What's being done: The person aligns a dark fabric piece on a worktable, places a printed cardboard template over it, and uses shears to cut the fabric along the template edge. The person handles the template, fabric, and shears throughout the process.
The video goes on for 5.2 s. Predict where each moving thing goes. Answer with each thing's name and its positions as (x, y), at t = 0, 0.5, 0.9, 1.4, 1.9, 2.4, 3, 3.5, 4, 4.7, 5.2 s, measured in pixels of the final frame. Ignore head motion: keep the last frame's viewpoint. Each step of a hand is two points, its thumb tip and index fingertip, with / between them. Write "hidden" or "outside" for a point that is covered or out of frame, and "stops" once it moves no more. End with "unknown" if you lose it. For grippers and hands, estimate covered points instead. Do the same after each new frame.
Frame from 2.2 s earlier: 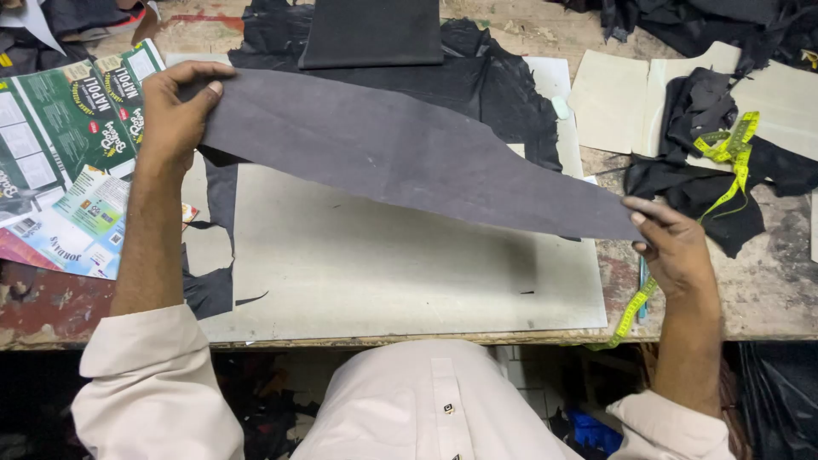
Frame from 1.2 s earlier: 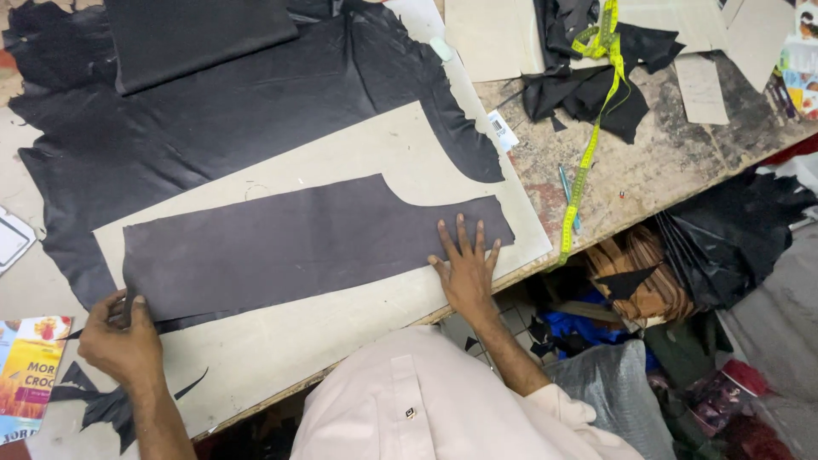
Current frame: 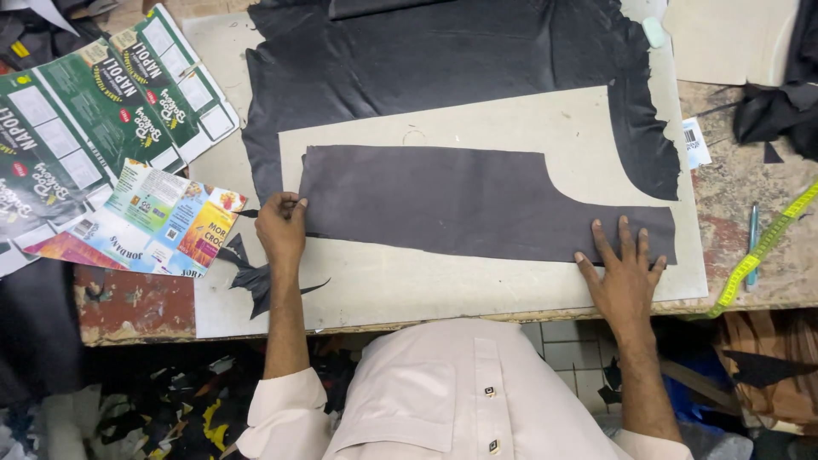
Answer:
dark grey cut fabric piece: (479, 204) (474, 202) (472, 202) (470, 203) (457, 186) (448, 187) (445, 197) (435, 202) (438, 202) (433, 207) (432, 207)
left hand: (304, 201)/(297, 199) (305, 201)/(289, 185) (309, 157)/(299, 140) (312, 168)/(297, 138) (344, 146)/(342, 119) (307, 229)/(280, 229) (302, 226)/(290, 225) (325, 242)/(312, 240) (318, 250)/(302, 237) (331, 252)/(320, 239) (383, 261)/(369, 248)
right hand: (576, 259)/(595, 226) (613, 244)/(639, 220) (634, 245)/(656, 224) (645, 243)/(677, 222) (494, 205)/(491, 168) (497, 210)/(495, 175) (513, 226)/(506, 191) (421, 226)/(404, 200) (367, 225)/(347, 199) (358, 224)/(340, 197) unknown

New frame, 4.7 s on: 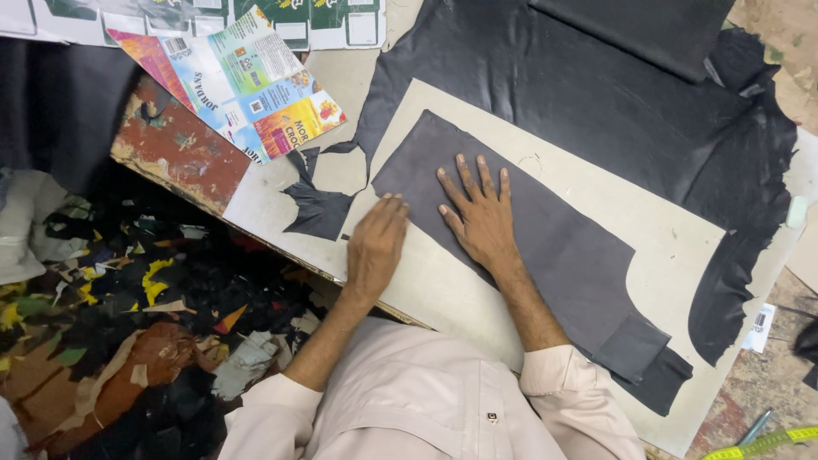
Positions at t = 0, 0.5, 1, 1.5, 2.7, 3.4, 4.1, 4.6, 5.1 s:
dark grey cut fabric piece: (524, 243) (523, 242) (531, 247) (543, 248) (559, 242) (560, 242) (546, 239) stops
left hand: (405, 220)/(403, 203) (442, 258)/(438, 238) (437, 233)/(428, 209) (464, 178)/(460, 156) (486, 171)/(480, 142) (491, 166)/(481, 135) (494, 184)/(490, 143) (492, 185)/(487, 145) (490, 186)/(483, 145)

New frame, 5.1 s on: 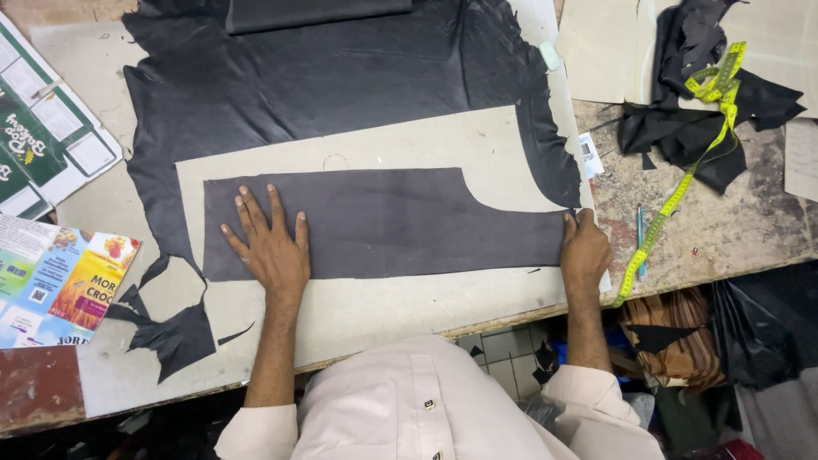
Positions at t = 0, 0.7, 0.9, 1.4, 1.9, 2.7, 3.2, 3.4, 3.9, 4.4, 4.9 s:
dark grey cut fabric piece: (381, 224) (380, 221) (379, 221) (379, 221) (363, 218) (351, 221) (347, 221) (345, 218) (345, 216) (340, 226) (355, 218)
left hand: (303, 218)/(269, 190) (304, 219)/(271, 191) (303, 220)/(268, 192) (278, 217)/(239, 194) (276, 212)/(237, 188) (282, 225)/(243, 201) (283, 223)/(244, 199) (284, 223)/(245, 200) (281, 221)/(242, 198) (287, 223)/(247, 197) (280, 226)/(241, 203)
right hand: (567, 220)/(577, 224) (451, 247)/(442, 223) (445, 233)/(440, 204) (449, 237)/(447, 204) (571, 236)/(578, 214) (528, 237)/(531, 231) (594, 260)/(594, 235) (591, 265)/(586, 255) (611, 265)/(595, 249) (617, 231)/(609, 223) (543, 78)/(543, 55)

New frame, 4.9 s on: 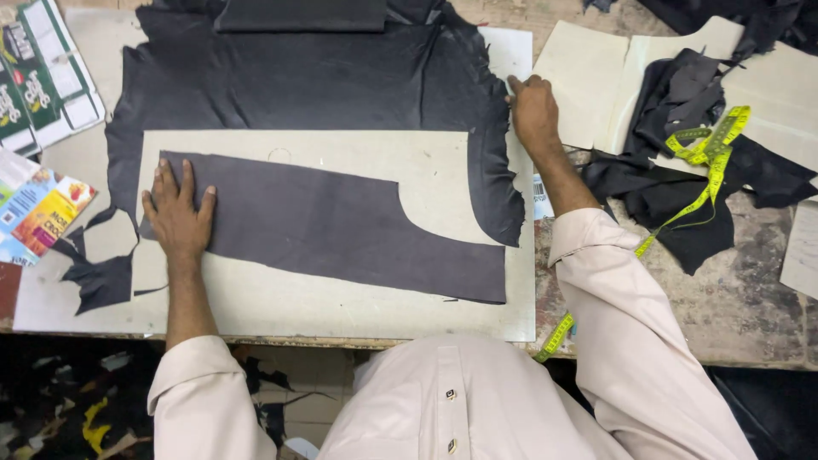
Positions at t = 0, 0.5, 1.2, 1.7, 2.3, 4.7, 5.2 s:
pale green tailor's chalk: (514, 87) (420, 232) (446, 217) stops
left hand: (214, 189)/(185, 161) (212, 191)/(184, 163) (209, 186)/(180, 159) (229, 178)/(194, 148) (547, 340)/(557, 320) outside outside
right hand: (507, 99)/(508, 76) (425, 248)/(415, 229) (488, 288)/(481, 277) (518, 298)/(519, 280) (781, 303)/(797, 279) unknown

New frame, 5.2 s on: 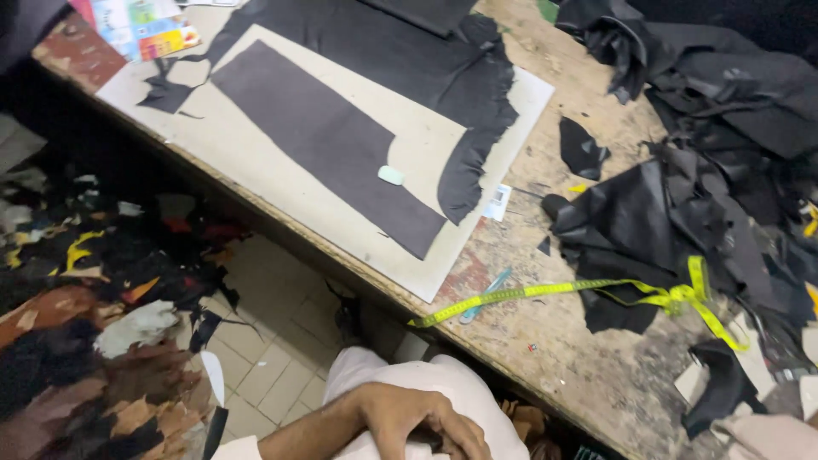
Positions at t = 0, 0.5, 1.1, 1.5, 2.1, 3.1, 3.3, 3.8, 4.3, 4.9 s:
green printed cardboard template with beige back: outside outside outside outside outside outside outside (269, 154) (270, 156) (336, 149)
beige cardboard template with pink printed side: hidden (659, 51) hidden hidden hidden (532, 19) stops
left hand: outside (399, 454)/(467, 420) (371, 289)/(373, 269) (220, 112)/(211, 95) (143, 53)/(141, 34) outside outside (139, 115)/(164, 108) (160, 127)/(185, 124) (207, 117)/(210, 101)

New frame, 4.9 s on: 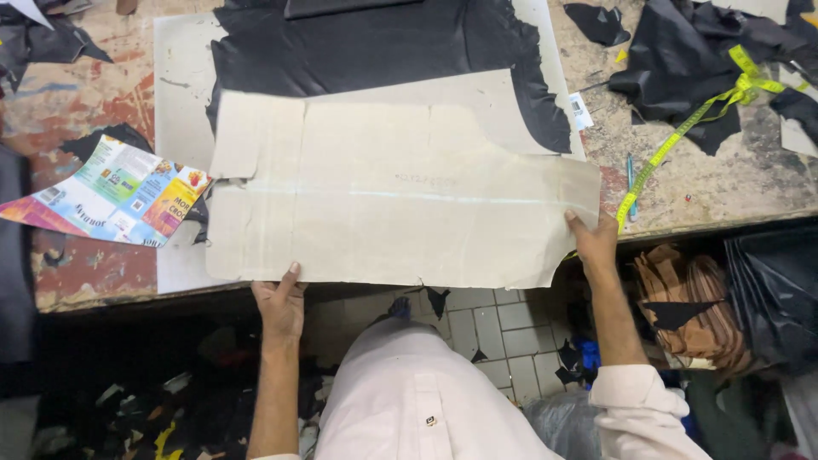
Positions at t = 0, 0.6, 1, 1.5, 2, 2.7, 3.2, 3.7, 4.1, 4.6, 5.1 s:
dark grey cut fabric piece: (379, 170) (379, 170) (379, 170) (379, 170) (379, 170) (379, 170) (379, 170) (402, 169) (399, 174) stops
green printed cardboard template with beige back: (396, 198) (403, 191) (403, 188) (387, 185) (384, 187) (397, 197) (430, 15) outside stops
pale green tailor's chalk: (493, 156) (493, 156) (493, 156) (493, 156) (493, 156) (493, 156) (493, 156) (493, 156) (493, 156) (485, 143) (608, 117)
left hand: (299, 270)/(279, 251) (318, 253)/(296, 240) (320, 246)/(303, 234) (317, 235)/(299, 228) (317, 235)/(299, 227) (314, 231)/(295, 222) (310, 84)/(298, 57) (304, 114)/(308, 87) (308, 114)/(311, 98) (307, 114)/(309, 97) (314, 111)/(310, 93)
right hand: (566, 217)/(569, 211) (559, 204)/(565, 200) (560, 199)/(565, 195) (529, 196)/(534, 179) (535, 197)/(540, 179) (565, 202)/(580, 193) (592, 39)/(626, 8) (469, 129)/(474, 109) (545, 157)/(525, 145) (486, 144)/(485, 130) (524, 156)/(541, 145)

